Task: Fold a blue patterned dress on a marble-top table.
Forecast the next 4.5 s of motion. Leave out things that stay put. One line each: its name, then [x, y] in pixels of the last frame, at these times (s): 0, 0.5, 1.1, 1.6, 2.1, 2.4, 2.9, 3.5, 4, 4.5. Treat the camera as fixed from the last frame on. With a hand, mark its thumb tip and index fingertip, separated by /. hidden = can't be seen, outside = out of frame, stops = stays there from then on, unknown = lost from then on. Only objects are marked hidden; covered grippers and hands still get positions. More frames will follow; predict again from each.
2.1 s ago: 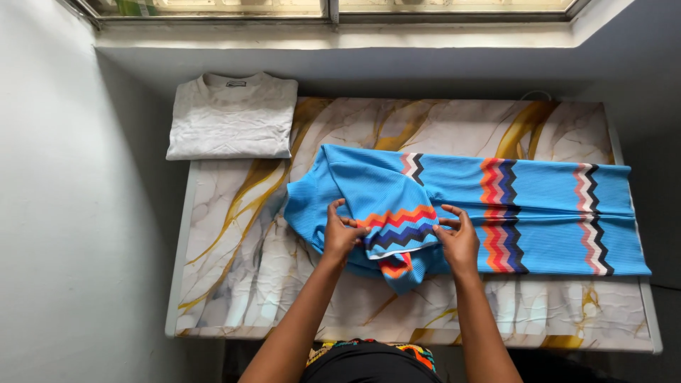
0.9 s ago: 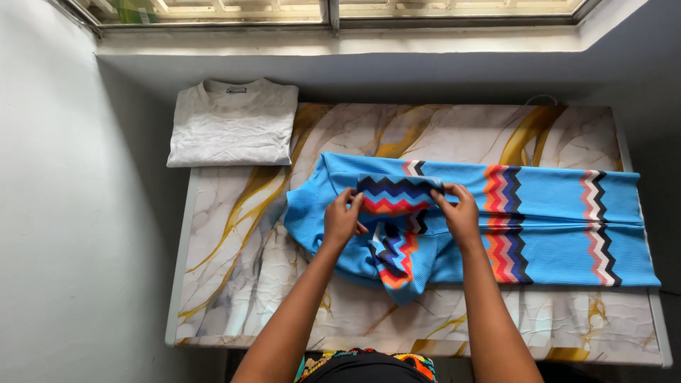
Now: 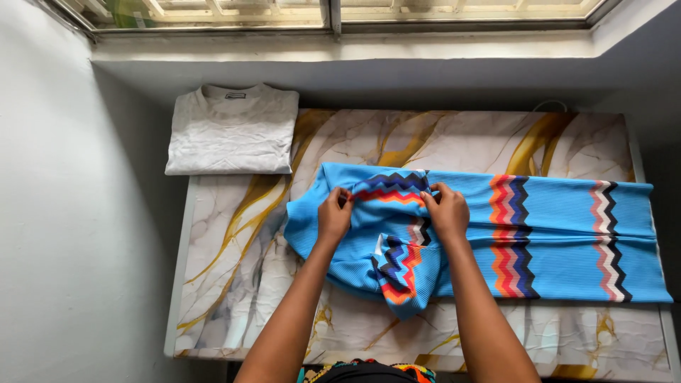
blue dress with zigzag stripes: [475, 231] [475, 229] [476, 228] [475, 229] [473, 230] [474, 232] [468, 244] [469, 253] [479, 257] [472, 242]
left hand: [351, 198]/[348, 195] [357, 179]/[355, 174] [350, 172]/[351, 168] [360, 189]/[349, 175] [315, 175]/[320, 168] [322, 194]/[337, 171] [353, 275]/[355, 262] [368, 314]/[371, 287] [398, 298]/[388, 275] [363, 265]/[362, 258]
right hand: [421, 193]/[432, 189] [425, 178]/[431, 172] [441, 180]/[427, 180] [422, 195]/[429, 180] [424, 184]/[434, 172] [374, 213]/[373, 197] [387, 268]/[388, 254] [434, 290]/[436, 278] [474, 254]/[460, 248] [456, 237]/[447, 229]

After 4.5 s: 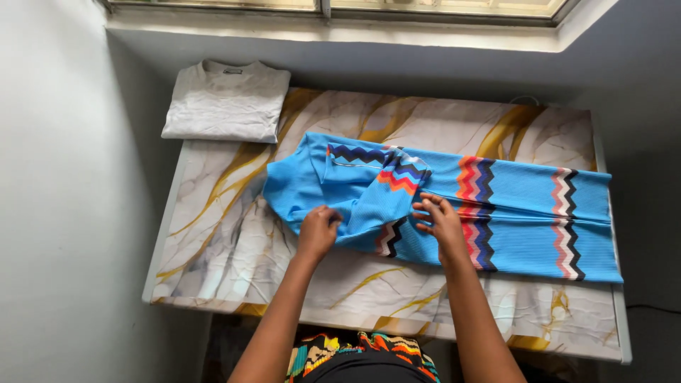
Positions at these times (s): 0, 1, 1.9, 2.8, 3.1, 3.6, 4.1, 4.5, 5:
left hand: [340, 224]/[340, 218] [349, 211]/[351, 196] [369, 168]/[361, 180] [390, 144]/[379, 148] [377, 144]/[379, 147] [390, 154]/[386, 153] [388, 142]/[383, 143] [343, 150]/[338, 151] [310, 209]/[303, 208]
right hand: [427, 201]/[421, 195] [427, 206]/[432, 198] [429, 176]/[427, 175] [435, 154]/[429, 159] [454, 157]/[441, 163] [438, 161]/[439, 160] [444, 159]/[445, 159] [444, 189]/[450, 180] [440, 219]/[437, 206]

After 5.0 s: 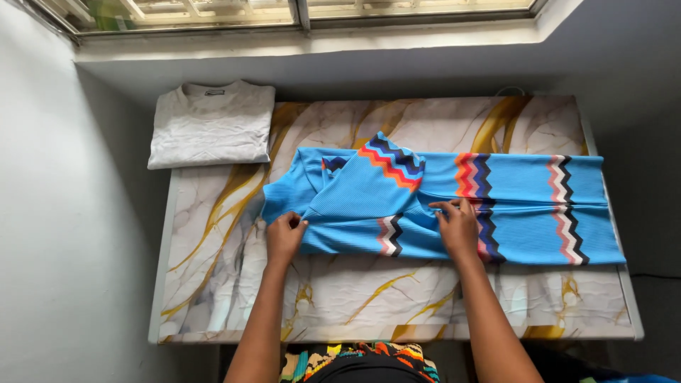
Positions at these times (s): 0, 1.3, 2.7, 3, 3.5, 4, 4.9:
left hand: [307, 221]/[300, 221] [323, 195]/[317, 194] [334, 227]/[338, 208] [346, 246]/[335, 236] [331, 238]/[323, 229] [329, 230]/[322, 224] [306, 255]/[302, 250]
right hand: [437, 215]/[432, 203] [417, 203]/[424, 196] [416, 237]/[414, 227] [410, 255]/[403, 241] [402, 240]/[420, 235] [395, 235]/[414, 238] [412, 258]/[413, 253]

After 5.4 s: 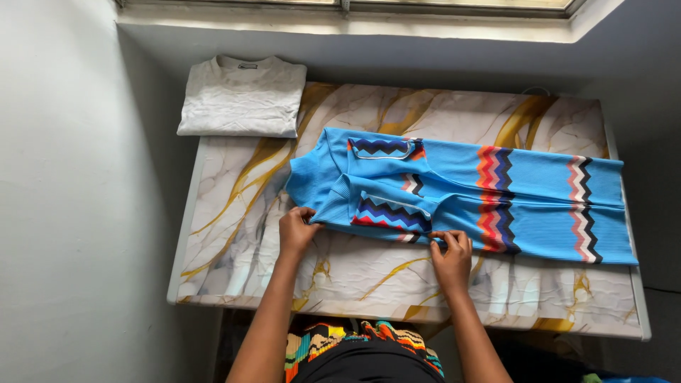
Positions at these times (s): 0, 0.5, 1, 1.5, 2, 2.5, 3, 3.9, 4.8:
blue dress with zigzag stripes: [460, 196] [459, 194] [461, 191] [462, 190] [461, 188] [463, 189] [433, 188] [439, 190] [452, 191]
left hand: [323, 225]/[315, 213] [317, 223]/[310, 219] [370, 202]/[363, 187] [361, 211]/[340, 184] [384, 213]/[379, 185] [367, 215]/[353, 180] [315, 208]/[299, 181] [439, 250]/[442, 229] [440, 235]/[429, 212]
right hand: [433, 243]/[433, 237] [435, 241]/[433, 234] [408, 209]/[412, 198] [398, 211]/[407, 195] [398, 208]/[407, 187] [412, 211]/[429, 185] [420, 214]/[435, 193] [467, 228]/[469, 214] [498, 229]/[511, 204]

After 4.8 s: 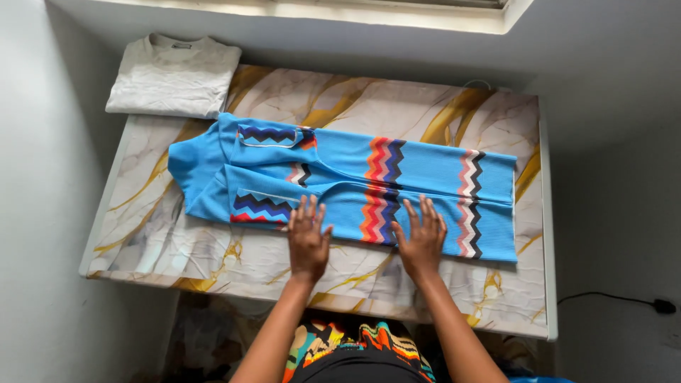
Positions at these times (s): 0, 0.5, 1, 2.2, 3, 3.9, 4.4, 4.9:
blue dress with zigzag stripes: [348, 183] [340, 183] [337, 183] [345, 178] [349, 182] [338, 171] [339, 172] [340, 178]
left hand: [331, 226]/[322, 203] [239, 197]/[221, 185] [241, 197]/[234, 198] [246, 120]/[237, 115] [251, 131]/[250, 123] [264, 160]/[247, 130] [265, 160]/[248, 129] [258, 156]/[249, 136]
right hand: [394, 225]/[410, 200] [301, 218]/[306, 208] [305, 214]/[314, 216] [306, 122]/[317, 133] [310, 138]/[314, 136] [278, 160]/[299, 132] [280, 158]/[302, 131] [298, 152]/[309, 138]

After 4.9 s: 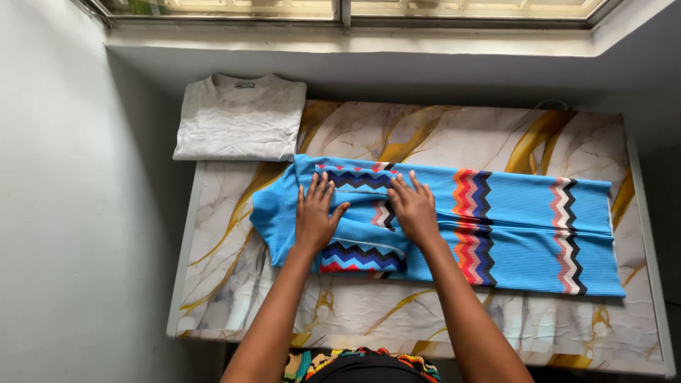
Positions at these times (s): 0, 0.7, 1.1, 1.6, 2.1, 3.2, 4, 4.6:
blue dress with zigzag stripes: [437, 221] [434, 232] [435, 234] [435, 233] [444, 235] [454, 231] [456, 236] [462, 235]
left hand: [348, 204]/[332, 181] [324, 255]/[313, 247] [322, 257]/[316, 259] [349, 255]/[336, 228] [367, 254]/[344, 228] [503, 268]/[494, 238] [489, 250]/[484, 233] [459, 233]/[465, 225]
right hand: [388, 196]/[394, 178] [397, 263]/[402, 255] [395, 259]/[410, 256] [397, 259]/[418, 233] [410, 264]/[430, 234] [571, 267]/[596, 245] [625, 251]/[621, 243] [631, 239]/[631, 235]

